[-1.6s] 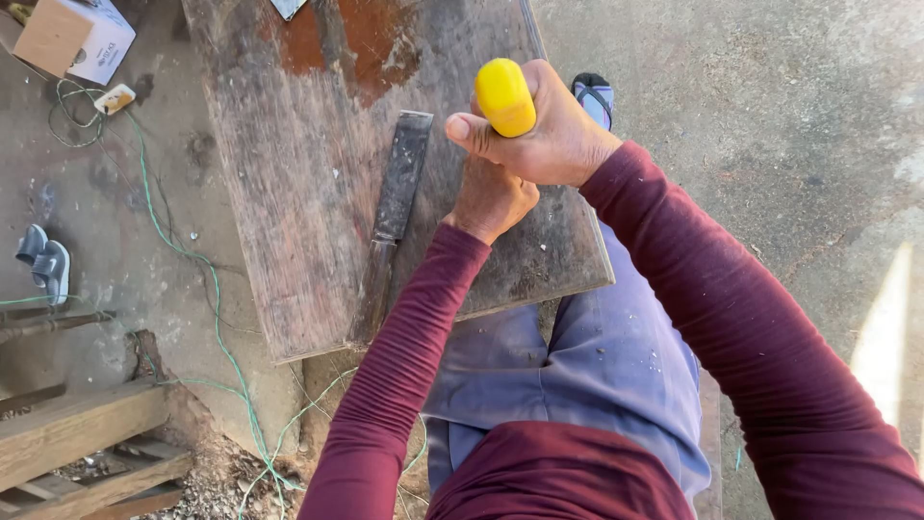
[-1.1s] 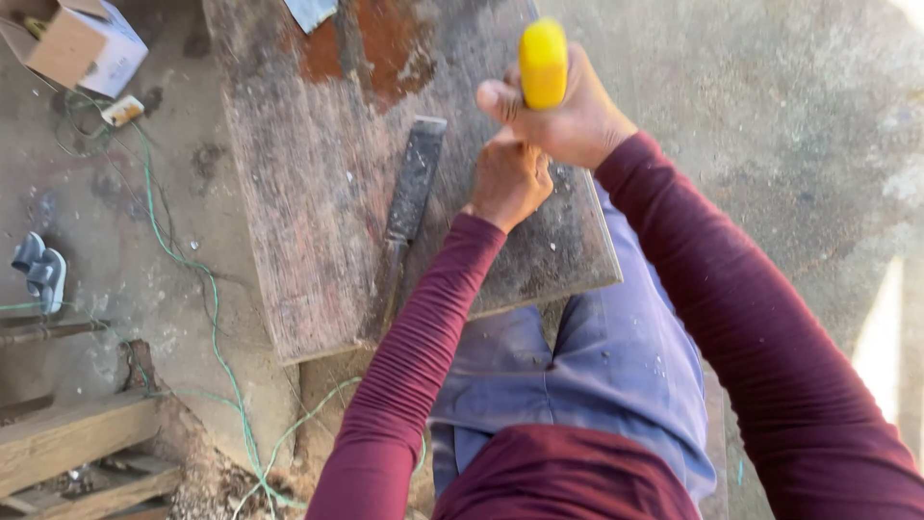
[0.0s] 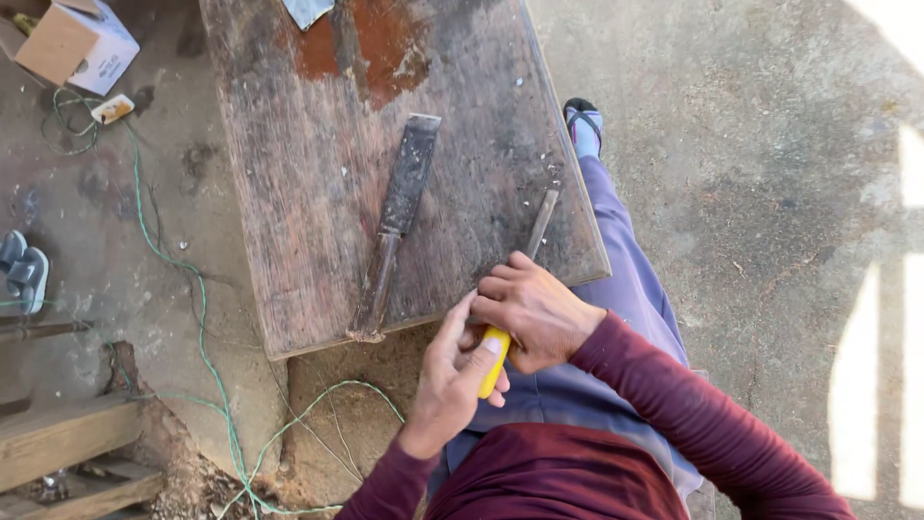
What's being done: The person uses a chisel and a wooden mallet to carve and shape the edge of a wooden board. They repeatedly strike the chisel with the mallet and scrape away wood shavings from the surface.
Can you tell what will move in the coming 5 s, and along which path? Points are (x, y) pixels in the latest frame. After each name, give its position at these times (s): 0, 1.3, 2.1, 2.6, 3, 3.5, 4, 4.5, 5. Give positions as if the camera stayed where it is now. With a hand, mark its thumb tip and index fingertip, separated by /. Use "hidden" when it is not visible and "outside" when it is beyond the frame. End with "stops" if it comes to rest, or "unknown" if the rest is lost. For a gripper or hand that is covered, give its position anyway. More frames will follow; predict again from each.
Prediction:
yellow-handled narrow chisel: (513, 296) (537, 283) (538, 276) (546, 263) (537, 286) (545, 258) (531, 267) (529, 263) (509, 252)
left hand: (496, 339)/(487, 292) (534, 331)/(523, 289) (541, 327)/(530, 284) (543, 323)/(532, 280) (539, 335)/(527, 290) (542, 311)/(530, 269) (531, 315)/(519, 274) (526, 304)/(516, 263) (503, 291)/(497, 253)
right hand: (509, 351)/(485, 326) (557, 208)/(579, 181) (550, 226)/(576, 201) (550, 232)/(577, 205) (546, 241)/(580, 203) (548, 238)/(578, 210) (544, 242)/(580, 208) (550, 241)/(579, 215) (553, 208)/(585, 183)

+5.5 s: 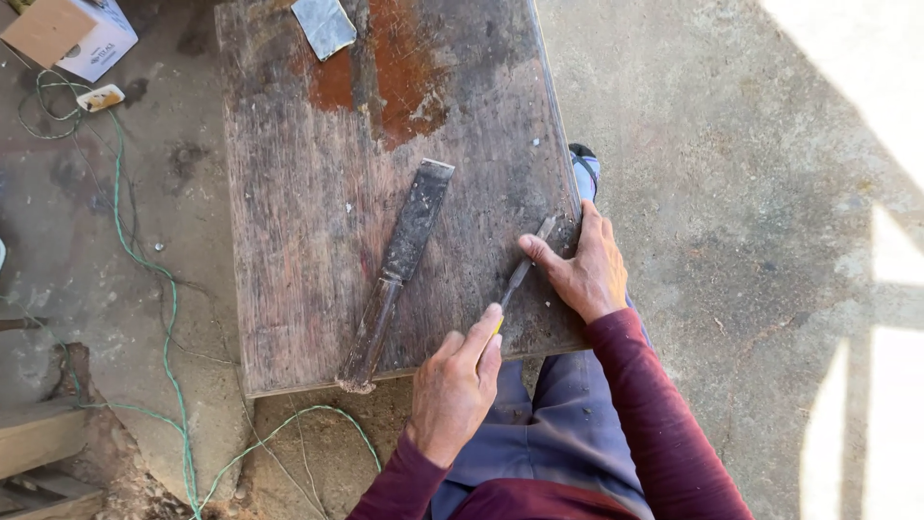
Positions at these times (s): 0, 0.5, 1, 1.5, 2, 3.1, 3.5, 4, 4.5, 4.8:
yellow-handled narrow chisel: (507, 296) (502, 298) (501, 312) (497, 314) (438, 322) (306, 220) (310, 207) stops
wide chisel with wooden handle: (394, 276) (394, 276) (394, 276) (394, 276) (394, 276) (394, 276) (394, 276) (384, 279) (405, 288) (431, 166)
left hand: (500, 340)/(496, 302) (501, 340)/(496, 303) (502, 352)/(496, 314) (502, 345)/(496, 307) (445, 353)/(436, 311) (322, 262)/(300, 230) (337, 322)/(383, 303) (359, 307)/(395, 298) (434, 305)/(435, 239) (471, 228)/(454, 204)
right hand: (524, 242)/(590, 199) (523, 243)/(588, 197) (520, 250)/(590, 199) (519, 253)/(590, 201) (537, 225)/(586, 207) (506, 348)/(516, 282) (538, 219)/(577, 154) (400, 498)/(384, 438) (365, 376)/(357, 266) (382, 257)/(381, 192)

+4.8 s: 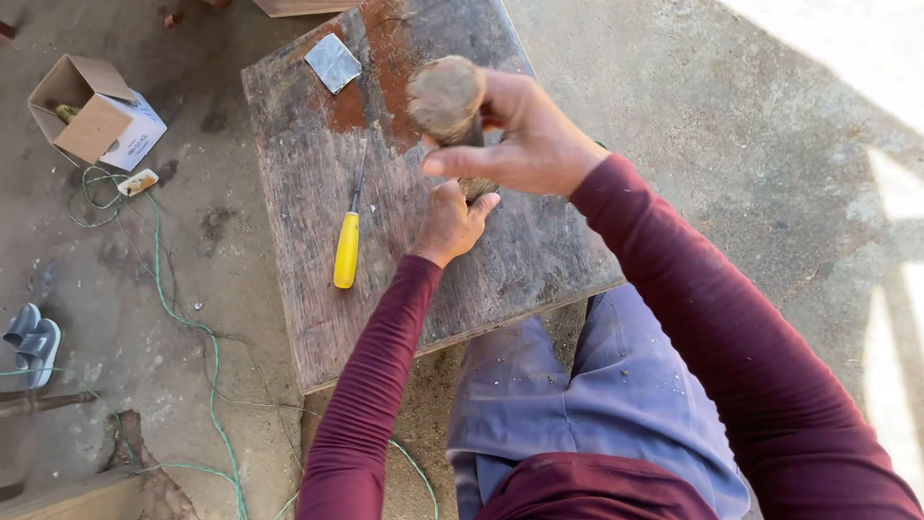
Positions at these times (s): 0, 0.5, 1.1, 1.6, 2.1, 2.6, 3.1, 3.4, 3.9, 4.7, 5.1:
wide chisel with wooden handle: (459, 137) (488, 118) (497, 104) (494, 123) (536, 199) (529, 249) (491, 94) (494, 98) (506, 127) (497, 106) (503, 85)
left hand: (498, 204)/(480, 187) (514, 152)/(506, 117) (523, 140)/(505, 107) (525, 185)/(515, 159) (555, 200)/(551, 175) (533, 258)/(527, 188) (515, 136)/(507, 109) (519, 146)/(515, 121) (530, 165)/(530, 153) (521, 142)/(504, 109) (526, 136)/(514, 112)
right hand: (435, 176)/(428, 128) (471, 147)/(470, 61) (477, 127)/(470, 77) (476, 146)/(467, 91) (553, 224)/(519, 162) (516, 255)/(516, 225) (466, 108)/(465, 51) (471, 112)/(479, 97) (482, 153)/(477, 108) (475, 125)/(473, 72) (468, 100)/(483, 84)

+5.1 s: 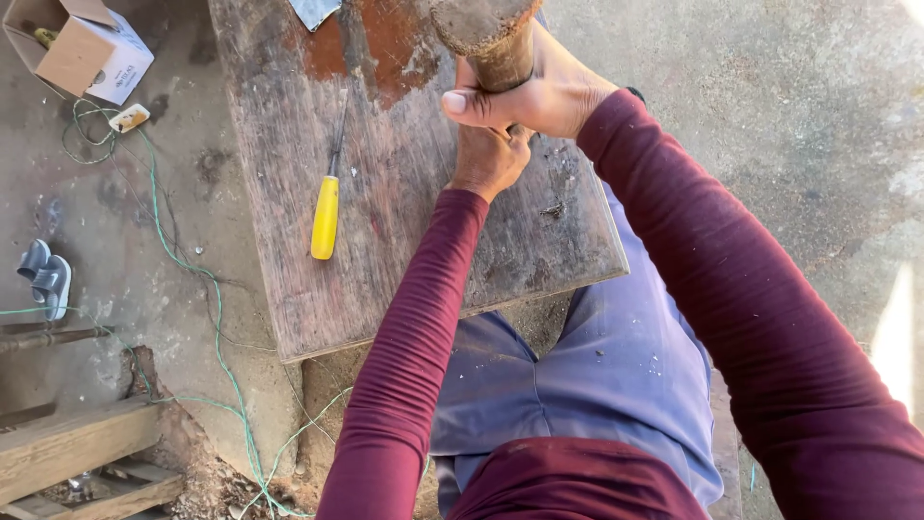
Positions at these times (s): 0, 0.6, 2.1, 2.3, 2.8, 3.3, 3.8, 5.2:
wide chisel with wooden handle: (501, 72) (512, 121) (523, 66) (530, 68) (529, 90) (555, 108) (549, 79) (547, 65)
left hand: (531, 123)/(518, 92) (544, 182)/(537, 142) (547, 113)/(529, 74) (551, 120)/(541, 102) (552, 133)/(539, 102) (556, 141)/(545, 97) (558, 115)/(545, 120) (555, 110)/(547, 93)
right hand: (449, 115)/(469, 92) (459, 180)/(487, 167) (461, 126)/(483, 109) (459, 104)/(492, 103) (463, 141)/(482, 120) (480, 160)/(503, 154) (473, 129)/(501, 119) (473, 106)/(501, 103)

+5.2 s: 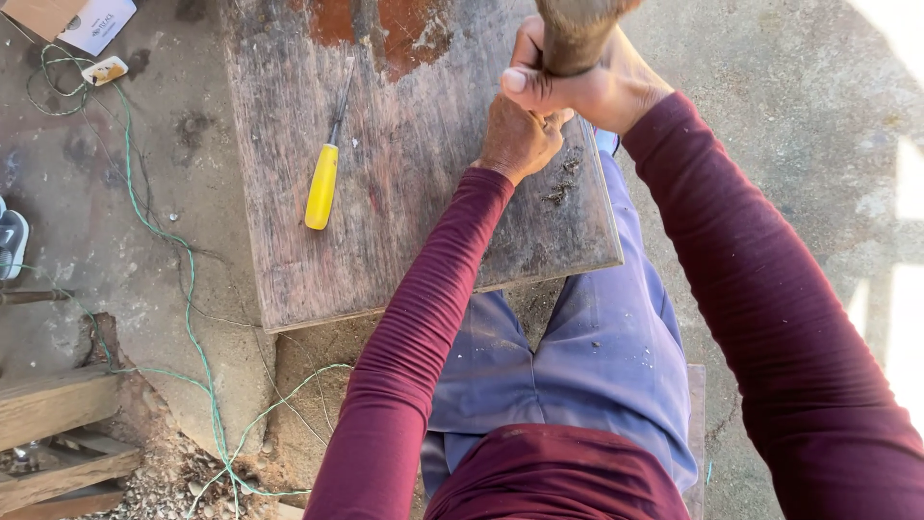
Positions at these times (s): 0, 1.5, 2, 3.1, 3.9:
wide chisel with wooden handle: (570, 61) (555, 94) (550, 94) (579, 134) (858, 224)
left hand: (568, 108)/(561, 91) (563, 132)/(554, 92) (568, 151)/(563, 127) (564, 174)/(563, 164) (725, 379)/(744, 330)
right hand: (502, 88)/(528, 90) (503, 140)/(528, 103) (488, 134)/(520, 135) (513, 187)/(527, 183) (825, 203)/(766, 204)

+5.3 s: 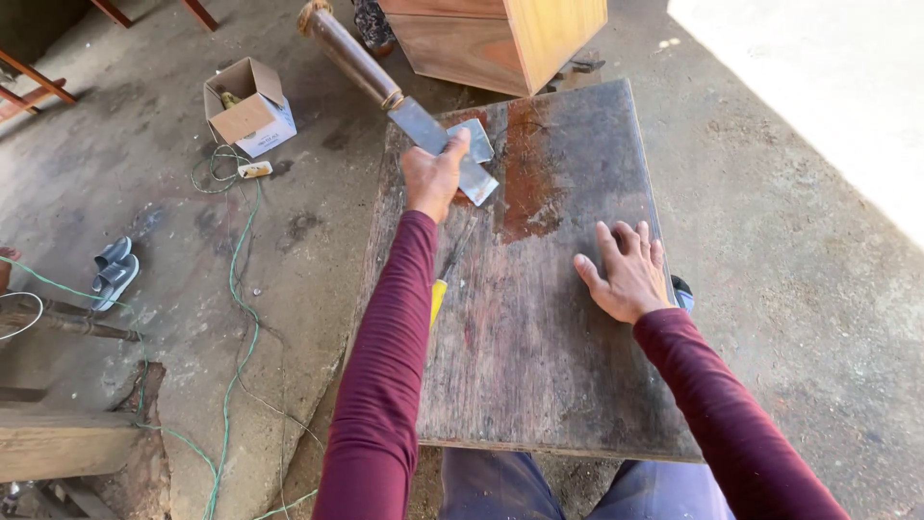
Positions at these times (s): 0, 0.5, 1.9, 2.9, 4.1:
yellow-handled narrow chisel: (440, 280) (440, 280) (478, 334) (602, 225) (619, 226)
wide chisel with wooden handle: (400, 108) (399, 181) (424, 174) stops
left hand: (465, 136)/(463, 146) (410, 203)/(400, 207) (467, 341)/(475, 315) (609, 282)/(605, 268) (597, 269)/(601, 259)
right hand: (579, 258)/(602, 220) (573, 265)/(603, 216) (510, 463)/(516, 407) (569, 240)/(587, 237) (580, 198)/(609, 228)

